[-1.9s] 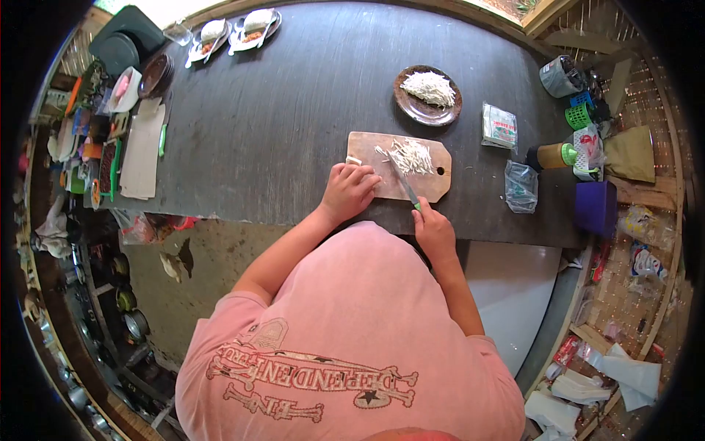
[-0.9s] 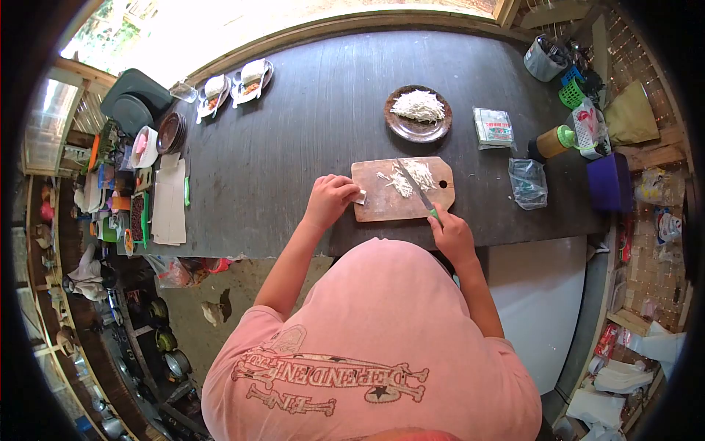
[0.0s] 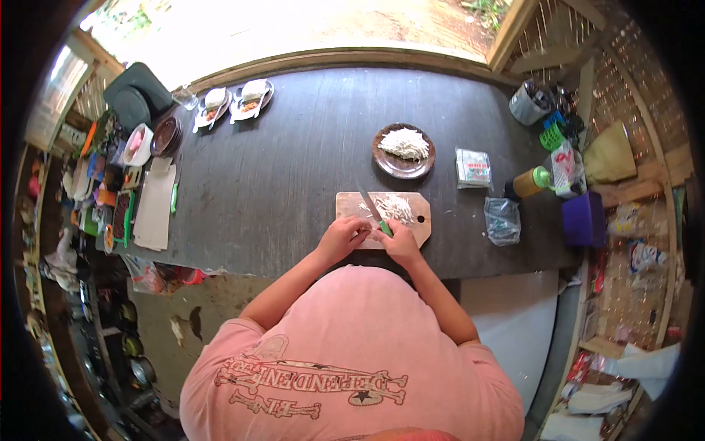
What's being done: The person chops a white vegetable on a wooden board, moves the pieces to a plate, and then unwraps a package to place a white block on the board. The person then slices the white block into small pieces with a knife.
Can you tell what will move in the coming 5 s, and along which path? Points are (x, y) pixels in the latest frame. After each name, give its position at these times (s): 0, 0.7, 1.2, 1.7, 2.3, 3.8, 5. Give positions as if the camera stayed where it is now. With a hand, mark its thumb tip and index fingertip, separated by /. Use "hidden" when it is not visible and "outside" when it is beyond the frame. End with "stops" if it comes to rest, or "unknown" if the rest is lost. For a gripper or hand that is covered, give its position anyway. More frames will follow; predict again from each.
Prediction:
green-handled knife: (377, 215) (374, 213) (375, 216) (381, 215) (380, 214) (364, 206) (367, 211)
left hand: (367, 231)/(367, 226) (365, 230)/(367, 224) (368, 228)/(370, 226) (370, 228)/(370, 226) (369, 228)/(371, 225) (361, 227)/(359, 225) (357, 244)/(365, 230)
right hand: (373, 230)/(380, 229) (369, 228)/(372, 226) (373, 230)/(376, 226) (373, 229)/(376, 226) (372, 230)/(375, 228) (366, 227)/(374, 220) (369, 225)/(378, 214)

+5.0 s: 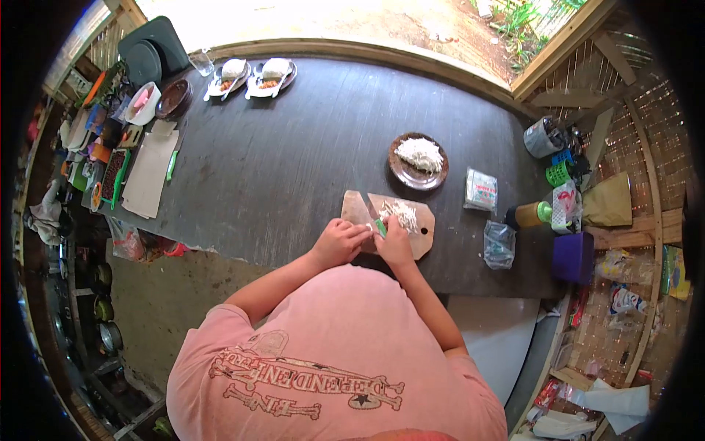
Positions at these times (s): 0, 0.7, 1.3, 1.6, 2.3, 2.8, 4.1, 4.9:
green-handled knife: (373, 214) (379, 236) (381, 242) (379, 242) (394, 242) (390, 245) (389, 244) (384, 248)
right hand: (373, 229)/(384, 218) (389, 264)/(394, 246) (391, 269)/(394, 251) (386, 267)/(389, 252) (400, 269)/(404, 255) (397, 268)/(401, 253) (396, 266)/(399, 256) (392, 271)/(397, 260)

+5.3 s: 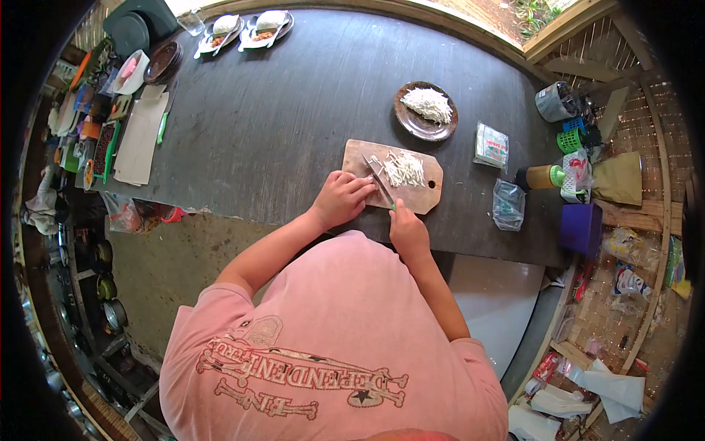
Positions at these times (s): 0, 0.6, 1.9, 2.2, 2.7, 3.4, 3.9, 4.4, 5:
green-handled knife: (381, 186) (395, 203) (385, 194) (398, 206) (391, 205) (391, 203) (385, 196) (389, 197) (395, 203)
right hand: (390, 212)/(397, 200) (402, 227)/(405, 217) (395, 220)/(401, 208) (405, 230)/(408, 219) (400, 229)/(404, 217) (400, 227)/(404, 216) (393, 222)/(400, 210) (397, 222)/(404, 214) (403, 228)/(407, 218)

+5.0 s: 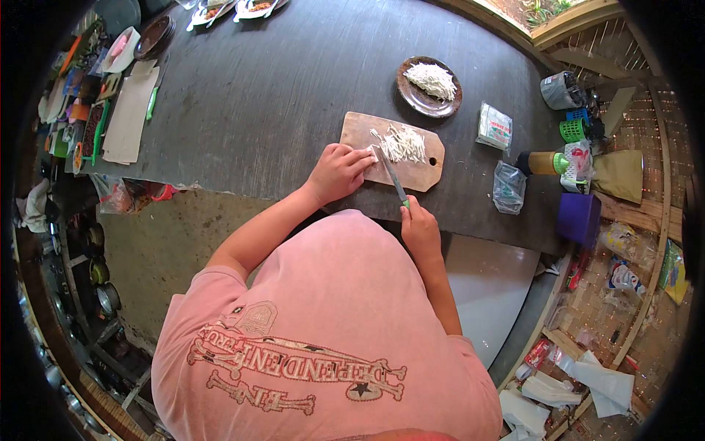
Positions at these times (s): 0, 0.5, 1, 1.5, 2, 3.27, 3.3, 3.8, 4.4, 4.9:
green-handled knife: (394, 179) (397, 178) (391, 175) (390, 176) (383, 164) (388, 176) (388, 175) (388, 175) (387, 173) (398, 182)
right hand: (402, 205)/(406, 195) (403, 203)/(407, 192) (400, 203)/(404, 191) (400, 202)/(403, 193) (391, 193)/(398, 182) (396, 203)/(401, 191) (396, 203)/(400, 191) (396, 201)/(402, 191) (395, 200)/(400, 193) (410, 206)/(418, 207)

